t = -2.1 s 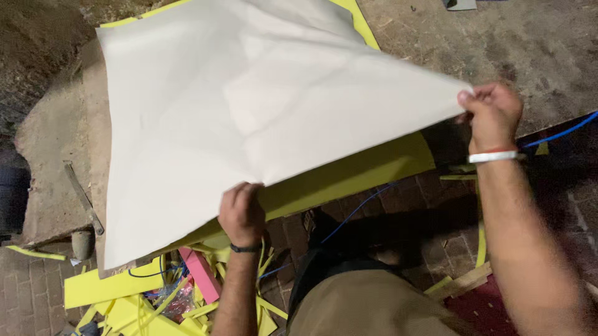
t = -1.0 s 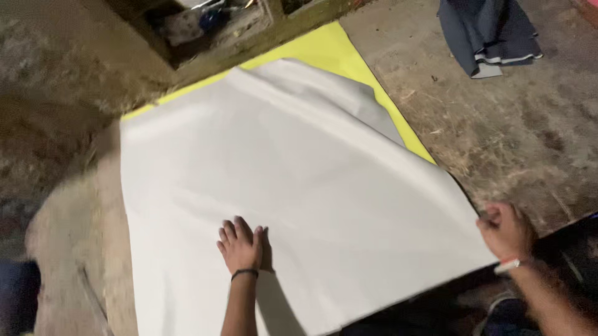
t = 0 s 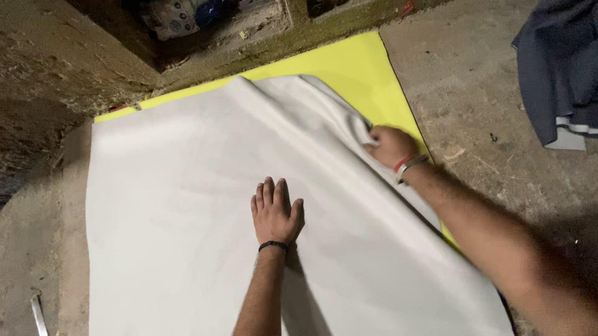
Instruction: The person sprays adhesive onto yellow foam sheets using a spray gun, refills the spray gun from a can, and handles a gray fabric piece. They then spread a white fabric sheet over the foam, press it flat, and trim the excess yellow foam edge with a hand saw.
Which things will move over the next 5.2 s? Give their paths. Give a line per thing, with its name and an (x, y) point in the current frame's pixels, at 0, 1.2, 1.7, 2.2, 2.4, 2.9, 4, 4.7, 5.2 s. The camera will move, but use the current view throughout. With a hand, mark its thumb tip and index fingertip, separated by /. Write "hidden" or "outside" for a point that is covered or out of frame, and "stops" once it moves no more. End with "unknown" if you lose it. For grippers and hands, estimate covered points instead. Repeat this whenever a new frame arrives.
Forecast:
white fabric sheet: (271, 233) (280, 211) (272, 207) (278, 213) (278, 213) (278, 213) (278, 213) (261, 168) (270, 198)
long metal saw blade: (40, 319) (40, 319) (40, 319) (40, 319) (40, 319) (40, 319) (40, 319) (40, 319) outside
left hand: (299, 201)/(280, 180) (301, 206)/(281, 184) (323, 151)/(303, 127) (312, 127)/(291, 108) (309, 133)/(289, 112) (336, 247)/(317, 213) outside outside outside
right hand: (364, 149)/(371, 138) (386, 58)/(392, 49) (379, 69)/(388, 62) (336, 93)/(344, 67) (333, 108)/(347, 77) (379, 243)/(405, 204) (370, 306)/(386, 264) outside outside

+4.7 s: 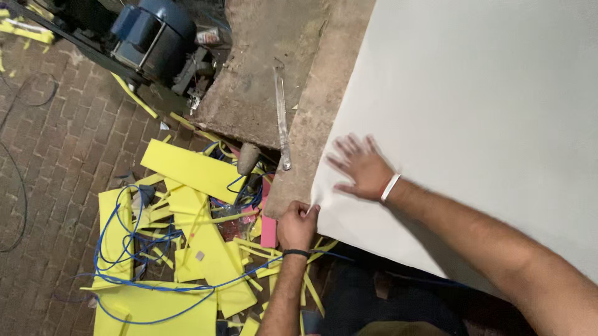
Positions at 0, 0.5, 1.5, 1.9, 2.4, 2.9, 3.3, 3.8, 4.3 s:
white fabric sheet: (495, 84) (484, 111) stops
long metal saw blade: (282, 117) (284, 127) (529, 37) outside outside outside outside outside outside
left hand: (319, 208)/(308, 211) (294, 184)/(282, 179) (460, 94)/(454, 62) outside outside outside outside outside outside
right hand: (340, 187)/(335, 155) (321, 236)/(311, 206) (530, 98)/(523, 100) (554, 6)/(557, 0) outside outside outside outside outside

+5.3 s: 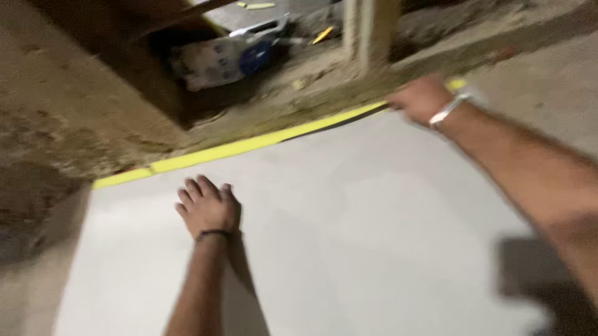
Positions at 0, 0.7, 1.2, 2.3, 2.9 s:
long metal saw blade: (339, 124) (439, 101) (483, 82) (332, 119) (370, 196)
yellow foam strip: (304, 129) (304, 129) (304, 129) (273, 137) (304, 191)
left hand: (243, 184)/(214, 169) (424, 157)/(385, 133) (425, 158)/(386, 134) (421, 162)/(385, 136) (251, 273)/(225, 250)
right hand: (396, 108)/(386, 108) (503, 82)/(488, 78) (562, 73)/(552, 57) (418, 122)/(415, 105) (365, 288)/(365, 291)

